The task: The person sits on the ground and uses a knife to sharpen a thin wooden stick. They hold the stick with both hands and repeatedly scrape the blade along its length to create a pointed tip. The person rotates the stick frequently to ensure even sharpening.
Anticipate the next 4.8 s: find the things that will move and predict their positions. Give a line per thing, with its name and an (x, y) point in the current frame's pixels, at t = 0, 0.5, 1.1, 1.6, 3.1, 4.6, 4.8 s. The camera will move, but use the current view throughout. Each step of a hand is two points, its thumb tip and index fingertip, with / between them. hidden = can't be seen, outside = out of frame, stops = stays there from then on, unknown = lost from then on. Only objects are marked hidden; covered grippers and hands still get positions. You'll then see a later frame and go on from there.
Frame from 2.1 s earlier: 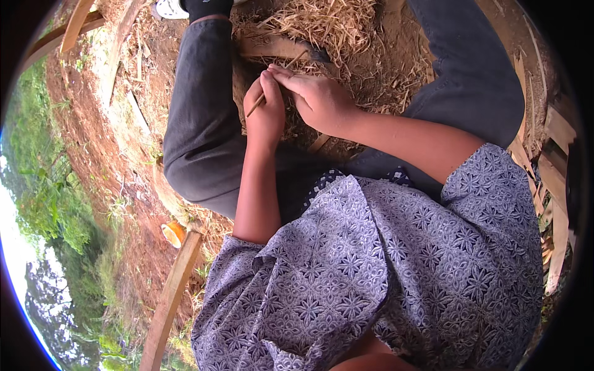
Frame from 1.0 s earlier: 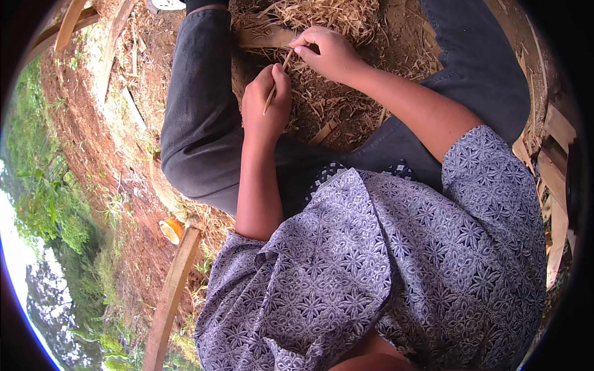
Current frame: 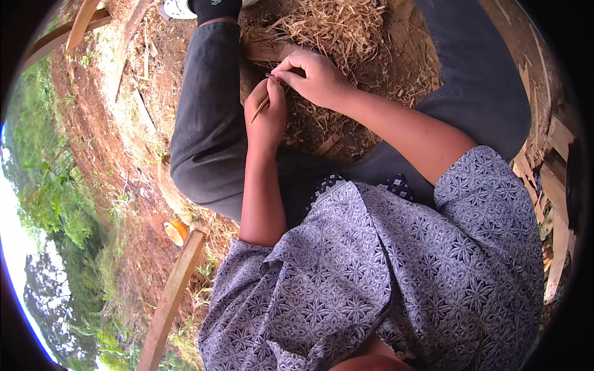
thin wooden stick: (265, 100) (265, 98) (273, 84) (274, 79) (274, 77) (270, 75) (260, 71)
small piece of sandpaper: (272, 75) (278, 72) (285, 69) (279, 66) (281, 64) (308, 66) (309, 56)
left hand: (274, 77)/(280, 98) (268, 79)/(277, 99) (269, 76)/(278, 96) (266, 71)/(277, 93) (263, 67)/(274, 90) (263, 67)/(270, 91) (254, 63)/(264, 88)
right hand: (279, 73)/(278, 70) (280, 71)/(281, 70) (290, 73)/(281, 63) (307, 85)/(281, 60) (304, 81)/(285, 59) (319, 84)/(306, 63) (309, 58)/(305, 43)

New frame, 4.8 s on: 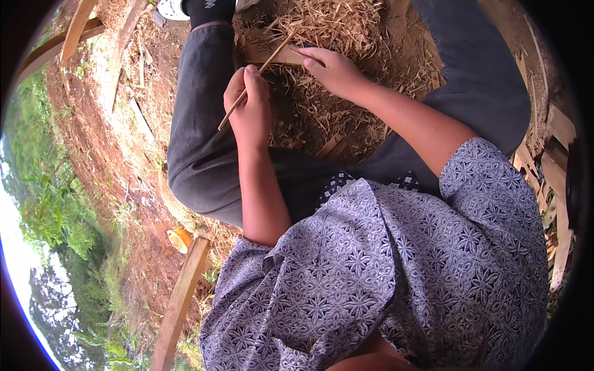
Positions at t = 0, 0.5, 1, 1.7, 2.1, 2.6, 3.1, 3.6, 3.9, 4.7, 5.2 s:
thin wooden stick: (258, 73) (231, 90) (279, 90) (215, 1) outside outside hidden outside outside outside outside
small piece of sandpaper: (304, 56) outside outside outside hidden hidden hidden hidden hidden hidden outside
left hand: (251, 66)/(262, 89) (201, 105)/(240, 117) (251, 140)/(304, 100) (238, 83)/(282, 7) (167, 69)/outside (140, 23)/outside (166, 12)/outside (150, 27)/outside (157, 19)/outside (145, 19)/outside (135, 32)/(197, 5)
right hand: (305, 58)/(300, 43) (329, 26)/outside (259, 25)/outside outside unknown

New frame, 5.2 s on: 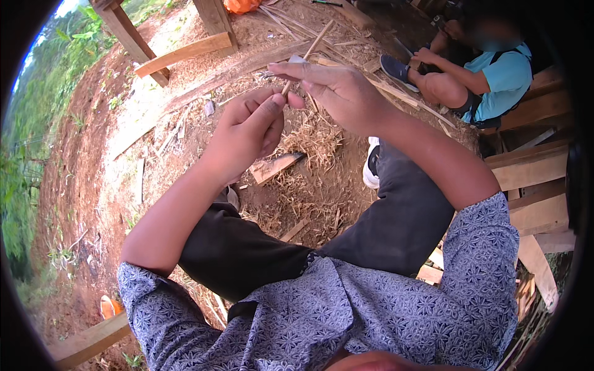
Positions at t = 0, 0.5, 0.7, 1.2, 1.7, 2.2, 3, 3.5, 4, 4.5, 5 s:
thin wooden stick: (296, 74) (293, 71) (298, 72) (302, 68) (301, 56) (312, 59) (330, 61) (325, 64) (331, 61) (324, 59) (318, 60)
small piece of sandpaper: (293, 67) (293, 60) (296, 66) (293, 72) (326, 43) (319, 58) (343, 32) (313, 75) (321, 68) (316, 69) (306, 76)
left hand: (281, 91)/(300, 101) (279, 91)/(295, 105) (285, 93)/(300, 107) (286, 94)/(298, 111) (282, 90)/(299, 97) (295, 86)/(310, 106) (304, 97)/(307, 119) (299, 98)/(301, 122) (302, 101)/(301, 126) (304, 97)/(299, 120) (301, 96)/(297, 120)
right hand: (311, 70)/(286, 55) (306, 72)/(279, 61) (312, 65)/(287, 54) (306, 79)/(284, 66) (336, 51)/(326, 39) (314, 47)/(313, 63) (324, 20)/(334, 53) (291, 68)/(316, 83) (299, 58)/(324, 77) (277, 81)/(322, 85) (277, 86)/(318, 88)

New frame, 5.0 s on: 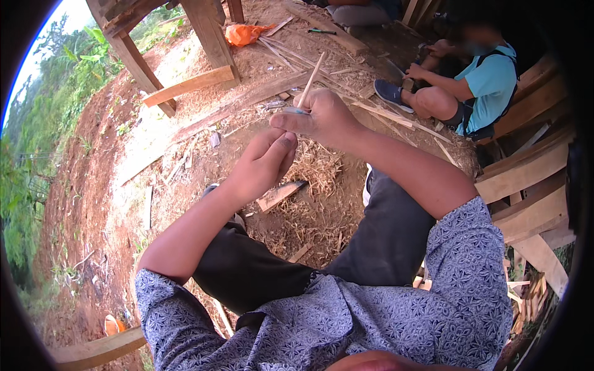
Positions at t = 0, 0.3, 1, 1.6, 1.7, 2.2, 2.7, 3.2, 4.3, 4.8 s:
thin wooden stick: (304, 96) (292, 99) (299, 100) (294, 91) (294, 94) (293, 102) (296, 99) (296, 97) (294, 86) (301, 89)
small piece of sandpaper: (295, 111) (296, 82) (298, 105) (296, 58) (301, 71) (297, 84) (304, 75) (301, 85) (310, 57) (303, 74)
left hand: (292, 130)/(290, 151) (286, 133)/(283, 152) (295, 135)/(297, 155) (288, 126)/(289, 149) (290, 126)/(290, 149) (293, 124)/(289, 152) (294, 126)/(290, 155) (295, 121)/(291, 149) (282, 113)/(289, 134) (285, 113)/(289, 137)
right hand: (270, 122)/(307, 121) (275, 91)/(314, 100) (278, 99)/(310, 111) (275, 75)/(304, 92) (273, 86)/(301, 100) (274, 90)/(304, 99) (274, 97)/(303, 105) (284, 91)/(311, 101) (287, 68)/(298, 82) (284, 77)/(304, 92)

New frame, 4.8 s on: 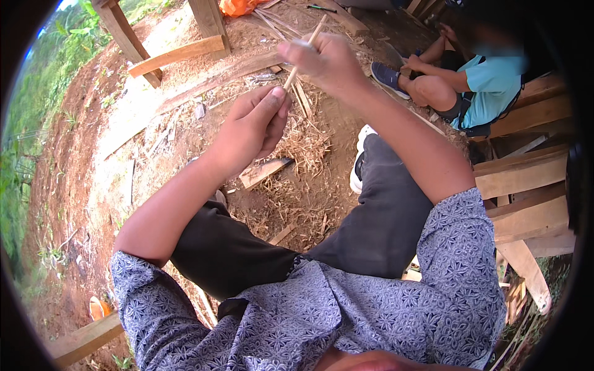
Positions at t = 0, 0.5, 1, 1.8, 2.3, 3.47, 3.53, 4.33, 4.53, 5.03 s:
thin wooden stick: (300, 60) (292, 53) (296, 62) (275, 63) (278, 57) (290, 55) (283, 53) (282, 52) (286, 61) (294, 56)
small piece of sandpaper: (303, 45) (287, 58) (306, 22) (270, 70) (266, 64) (280, 66) (295, 20) (284, 40) (277, 71) (287, 60)
left hand: (279, 86)/(282, 112) (274, 87)/(274, 112) (282, 98)/(272, 126) (277, 114)/(255, 135) (272, 99)/(266, 129) (265, 85)/(272, 113) (264, 86)/(269, 112) (263, 80)/(269, 109) (267, 87)/(271, 114) (274, 82)/(278, 102)
right hand: (281, 46)/(301, 65) (271, 48)/(295, 66) (271, 39)/(297, 62) (249, 71)/(281, 83) (247, 71)/(265, 79) (262, 59)/(281, 68) (277, 17)/(298, 40) (272, 32)/(286, 48) (253, 77)/(271, 84) (260, 70)/(280, 76)

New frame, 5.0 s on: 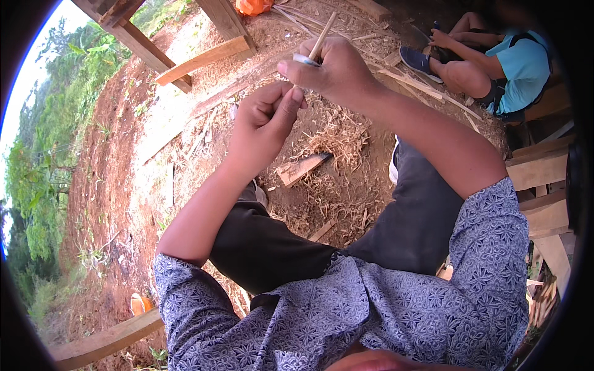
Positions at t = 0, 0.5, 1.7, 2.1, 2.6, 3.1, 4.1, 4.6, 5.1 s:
thin wooden stick: (312, 57) (304, 54) (294, 46) (307, 48) (308, 47) (302, 52) (322, 58) (313, 55) (312, 55)
small piece of sandpaper: (306, 60) (305, 47) hidden (304, 54) (305, 54) (298, 60) (332, 37) (328, 26) (329, 28)
left hand: (296, 85)/(303, 105) (288, 84)/(302, 96) (288, 89)/(288, 89) (294, 93)/(293, 94) (292, 91)/(288, 93) (285, 88)/(295, 98) (314, 95)/(317, 119) (309, 89)/(314, 110) (307, 86)/(310, 111)
right hand: (281, 74)/(303, 76) (277, 52)/(298, 62) (274, 56)/(308, 68) (282, 47)/(309, 57) (277, 63)/(309, 71) (273, 66)/(293, 77) (312, 25)/(330, 42) (302, 29)/(327, 49) (304, 41)/(324, 53)

